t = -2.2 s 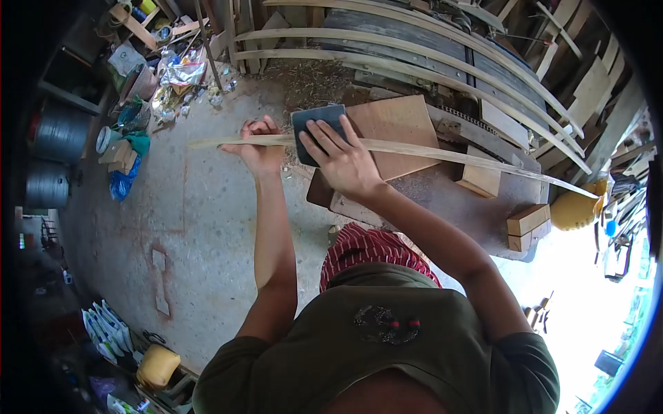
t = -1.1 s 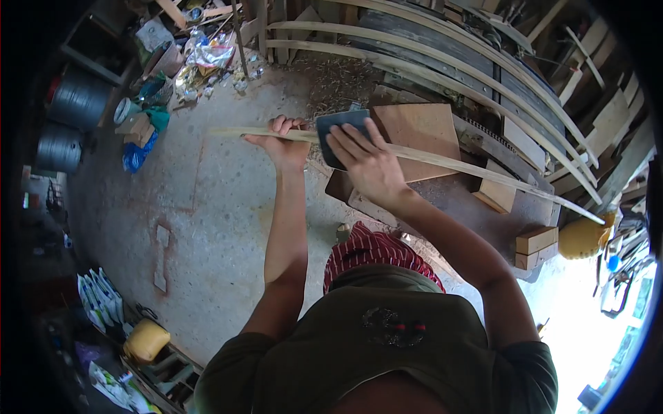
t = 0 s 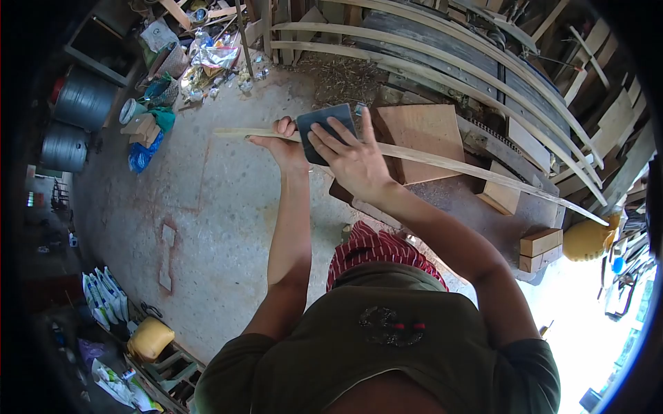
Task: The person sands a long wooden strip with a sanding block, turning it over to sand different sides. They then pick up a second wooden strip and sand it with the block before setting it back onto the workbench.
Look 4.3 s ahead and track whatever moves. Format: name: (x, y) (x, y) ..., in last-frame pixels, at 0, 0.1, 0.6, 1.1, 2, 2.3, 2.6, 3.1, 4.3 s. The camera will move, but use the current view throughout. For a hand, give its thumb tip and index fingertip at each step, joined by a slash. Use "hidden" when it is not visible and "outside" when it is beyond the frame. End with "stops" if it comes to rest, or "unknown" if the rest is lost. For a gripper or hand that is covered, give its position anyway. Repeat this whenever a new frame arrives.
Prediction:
long curved wooden strip: (416, 155) (417, 155) (420, 156) (431, 160) (435, 158) (443, 159) (449, 157) (437, 156) (422, 160)
dark sanding block: (327, 134) (337, 138) (331, 139) (391, 145) (461, 159) (455, 155) (513, 176) (522, 172) (454, 159)
left hand: (243, 141)/(275, 133) (245, 138)/(280, 134) (243, 140)/(279, 134) (248, 144)/(279, 137) (246, 139)/(278, 129) (235, 134)/(269, 127) (240, 121)/(270, 112) (290, 111)/(317, 127) (275, 124)/(287, 142)
right hand: (333, 158)/(315, 135) (343, 163)/(325, 140) (333, 164)/(316, 139) (391, 171)/(379, 140) (448, 181)/(451, 150) (448, 181)/(449, 149) (499, 186)/(509, 170) (508, 184)/(519, 165) (440, 176)/(445, 155)

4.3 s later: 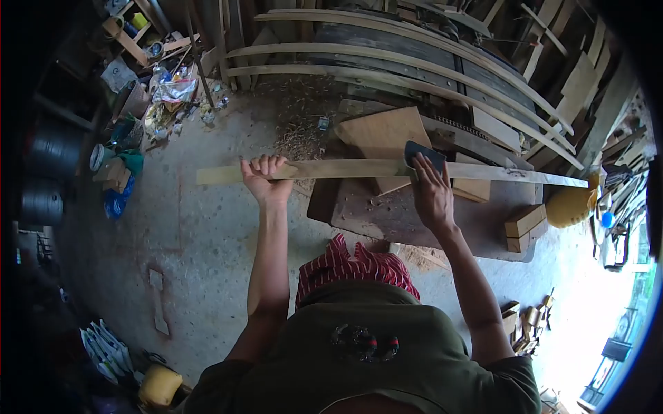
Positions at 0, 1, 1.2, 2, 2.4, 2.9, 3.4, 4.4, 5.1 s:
long curved wooden strip: (394, 168) (389, 163) (384, 163) (401, 164) (395, 170) (404, 173) (409, 170) (423, 170) (401, 171)
dark sanding block: (425, 160) (355, 147) (433, 154) (361, 148) (452, 163) (437, 164) (451, 165) (419, 164) (450, 166)
left hand: (242, 156)/(256, 173) (213, 148)/(237, 160) (216, 147)/(238, 162) (212, 150)/(239, 160) (210, 169)/(236, 174) (211, 171)/(236, 178) (207, 166)/(233, 174) (207, 166)/(232, 174) (209, 194)/(237, 179)
right hand: (414, 180)/(415, 159) (354, 171)/(349, 145) (419, 166)/(420, 148) (349, 173)/(349, 151) (441, 175)/(439, 155) (426, 182)/(426, 165) (442, 181)/(444, 160) (412, 187)/(407, 164) (438, 190)/(437, 167)

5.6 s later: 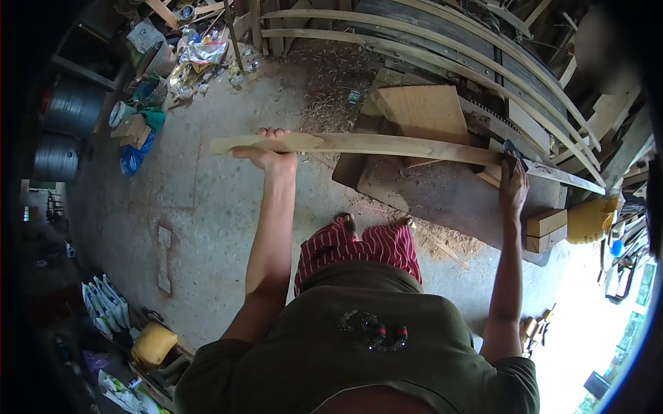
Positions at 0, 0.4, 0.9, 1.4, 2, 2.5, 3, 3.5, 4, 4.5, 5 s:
long curved wooden strip: (414, 148) (429, 146) (445, 143) (415, 135) (414, 137) (392, 138) (403, 141) (406, 139) (423, 141) (429, 143) (446, 148)
dark sanding block: (514, 157) (398, 134) (373, 126) (461, 141) (269, 125) (297, 132) (341, 126) (294, 127) (302, 123) (460, 142) (440, 133)
left hand: (226, 159)/(263, 137) (236, 143)/(263, 133) (238, 135)/(275, 123) (236, 135)/(260, 119) (218, 135)/(239, 127) (220, 142)/(238, 135) (222, 144)/(240, 138) (220, 140)/(239, 132) (218, 134)/(237, 132) (231, 114)/(244, 120) (255, 118)/(284, 114)
right hand: (503, 163)/(506, 151) (398, 157)/(388, 133) (367, 156)/(361, 127) (447, 153)/(448, 134) (269, 150)/(255, 130) (301, 156)/(283, 138) (343, 150)/(319, 130) (303, 151)/(282, 130) (306, 149)/(284, 127) (443, 162)/(447, 134) (429, 157)/(427, 131)

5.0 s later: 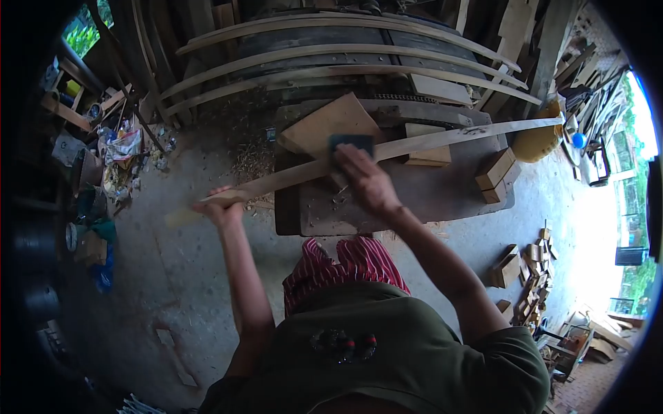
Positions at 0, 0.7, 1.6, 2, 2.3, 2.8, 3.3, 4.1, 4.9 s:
long curved wooden strip: (368, 154) (336, 172) (352, 167) (357, 163) (361, 148) (387, 142) (385, 148) (373, 147) (357, 149)
dark sanding block: (351, 151) (336, 152) (408, 145) (422, 138) (450, 128) (390, 140) (422, 146) (491, 126) (405, 133)
left hand: (188, 208)/(210, 195) (165, 239)/(179, 218) (160, 243)/(179, 227) (141, 251)/(159, 234) (156, 228)/(161, 197) (247, 159)/(267, 168) (237, 174)/(256, 179) (217, 180)/(231, 180) (213, 185)/(241, 178)
right hand: (350, 178)/(338, 155) (345, 179)/(324, 157) (402, 167)/(396, 142) (422, 157)/(417, 132) (438, 141)/(440, 122) (382, 167)/(377, 140) (417, 164)/(410, 142) (477, 133)/(481, 117) (403, 157)/(395, 132)

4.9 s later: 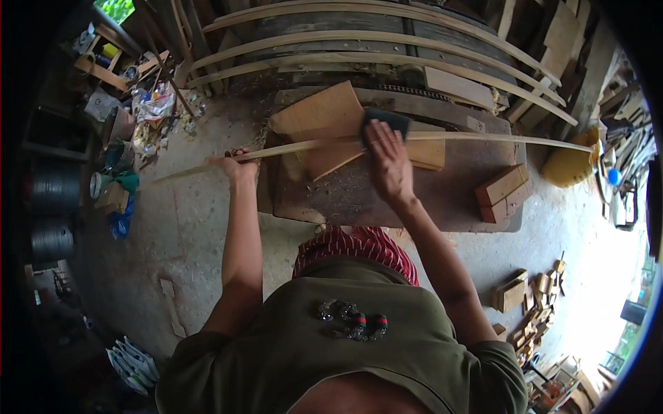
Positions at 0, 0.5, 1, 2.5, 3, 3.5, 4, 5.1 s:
long curved wooden strip: (347, 139) (335, 140) (307, 142) (353, 135) (353, 142) (345, 141) (349, 146) (366, 141)
dark sanding block: (384, 128) (370, 121) (386, 118) (413, 128) (458, 130) (470, 131) (460, 132) (405, 131)
left hand: (205, 159)/(230, 155) (204, 155)/(222, 157) (186, 165)/(194, 163) (237, 147)/(256, 145) (181, 174)/(198, 175) (198, 165)/(223, 161) (194, 179)/(223, 168) (230, 142)/(238, 151)
right hand: (380, 154)/(373, 127) (358, 141)/(356, 117) (374, 139)/(373, 113) (396, 143)/(405, 122) (444, 150)/(451, 122) (458, 140)/(466, 125) (443, 145)/(446, 124) (392, 156)/(393, 127)

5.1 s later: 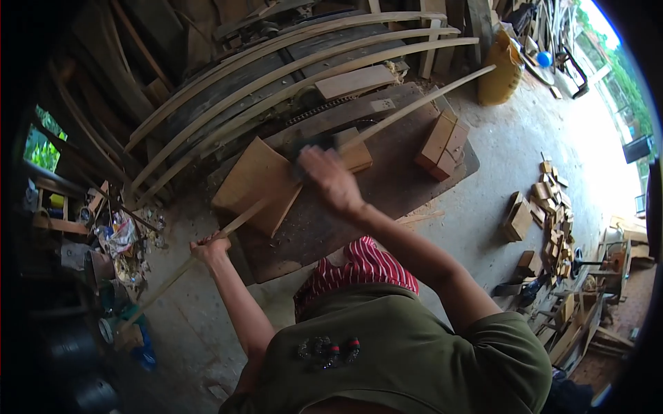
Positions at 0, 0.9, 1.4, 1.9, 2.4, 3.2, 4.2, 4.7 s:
long curved wooden strip: (298, 178) (290, 184) (274, 202) (287, 202) (279, 195) (287, 192) (282, 196) (280, 197)
dark sanding block: (316, 153) (393, 108) (312, 176) (289, 200) (298, 170) (364, 121) (324, 161) (299, 180)
left hand: (190, 241)/(199, 245) (184, 257)/(190, 258) (184, 262)/(190, 251) (193, 270)/(207, 256) (183, 281)/(196, 257) (189, 285)/(197, 263) (192, 261)/(197, 255) (183, 265)/(195, 251)
right hand: (318, 181)/(303, 157) (381, 126)/(381, 106) (327, 194)/(309, 173) (301, 215)/(282, 199) (307, 195)/(286, 176) (358, 144)/(355, 121) (325, 187)/(312, 169) (302, 203)/(291, 185)

